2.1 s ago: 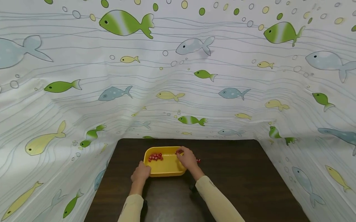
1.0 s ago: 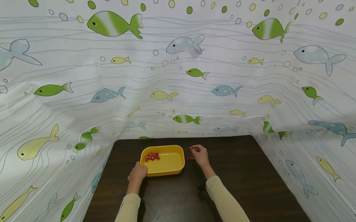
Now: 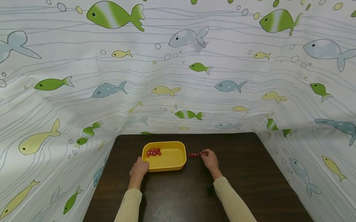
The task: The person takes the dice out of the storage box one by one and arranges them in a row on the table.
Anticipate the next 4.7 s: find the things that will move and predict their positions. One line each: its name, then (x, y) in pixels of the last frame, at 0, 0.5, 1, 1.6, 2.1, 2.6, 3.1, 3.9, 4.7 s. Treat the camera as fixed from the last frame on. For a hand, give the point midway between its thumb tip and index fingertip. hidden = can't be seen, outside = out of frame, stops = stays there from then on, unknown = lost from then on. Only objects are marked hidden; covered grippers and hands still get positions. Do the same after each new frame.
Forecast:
right hand: (200, 155) (199, 155) (198, 155) (197, 148) (182, 146) (166, 149) (158, 155) (156, 158) (157, 161)

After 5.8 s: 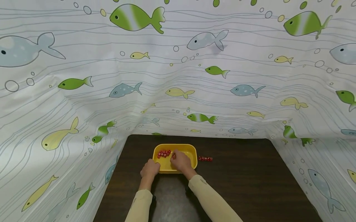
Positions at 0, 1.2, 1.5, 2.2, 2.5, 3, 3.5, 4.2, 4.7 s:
red die with white dots: (174, 156) (186, 149) (190, 149) (200, 150) (207, 150) (214, 153) (216, 156) stops
right hand: (169, 160) (181, 151) (184, 150) (198, 151) (205, 152) (213, 155) (214, 158) stops

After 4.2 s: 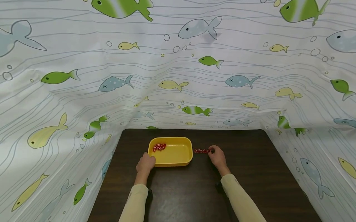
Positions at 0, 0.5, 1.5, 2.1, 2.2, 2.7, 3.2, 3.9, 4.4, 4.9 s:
right hand: (207, 152) (207, 152) (196, 142) (180, 142) (178, 143) (169, 147) (164, 147) (162, 147) stops

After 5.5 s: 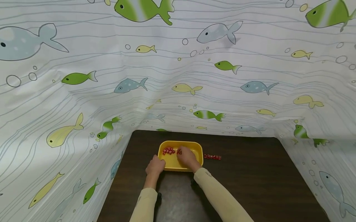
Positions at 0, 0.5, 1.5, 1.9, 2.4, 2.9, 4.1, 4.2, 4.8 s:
red die with white dots: (179, 151) (179, 152) (181, 151) (186, 149) (194, 146) (204, 146) (226, 152) (227, 154) (226, 157)
right hand: (174, 156) (174, 155) (178, 152) (182, 149) (190, 147) (201, 146) (223, 153) (224, 154) (223, 158)

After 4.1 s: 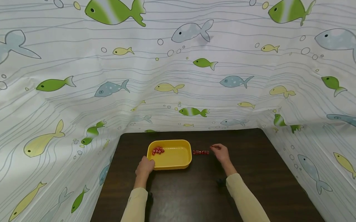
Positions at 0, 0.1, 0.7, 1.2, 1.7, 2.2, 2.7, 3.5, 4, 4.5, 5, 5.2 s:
right hand: (210, 148) (211, 149) (210, 152) (209, 153) (208, 153) (214, 149) (198, 140) (169, 147) (162, 151) (160, 153) (160, 156) (159, 158)

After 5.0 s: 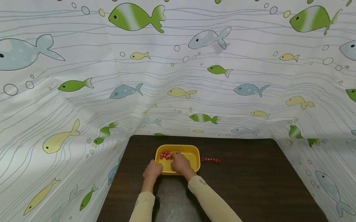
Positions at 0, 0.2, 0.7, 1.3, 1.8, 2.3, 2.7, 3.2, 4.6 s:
red die with white dots: (171, 156) (172, 159) (173, 160) (173, 160) (174, 157) (176, 155) (183, 152) (191, 151) (222, 153)
right hand: (168, 160) (168, 163) (168, 165) (168, 166) (169, 161) (172, 158) (179, 154) (188, 152) (221, 155)

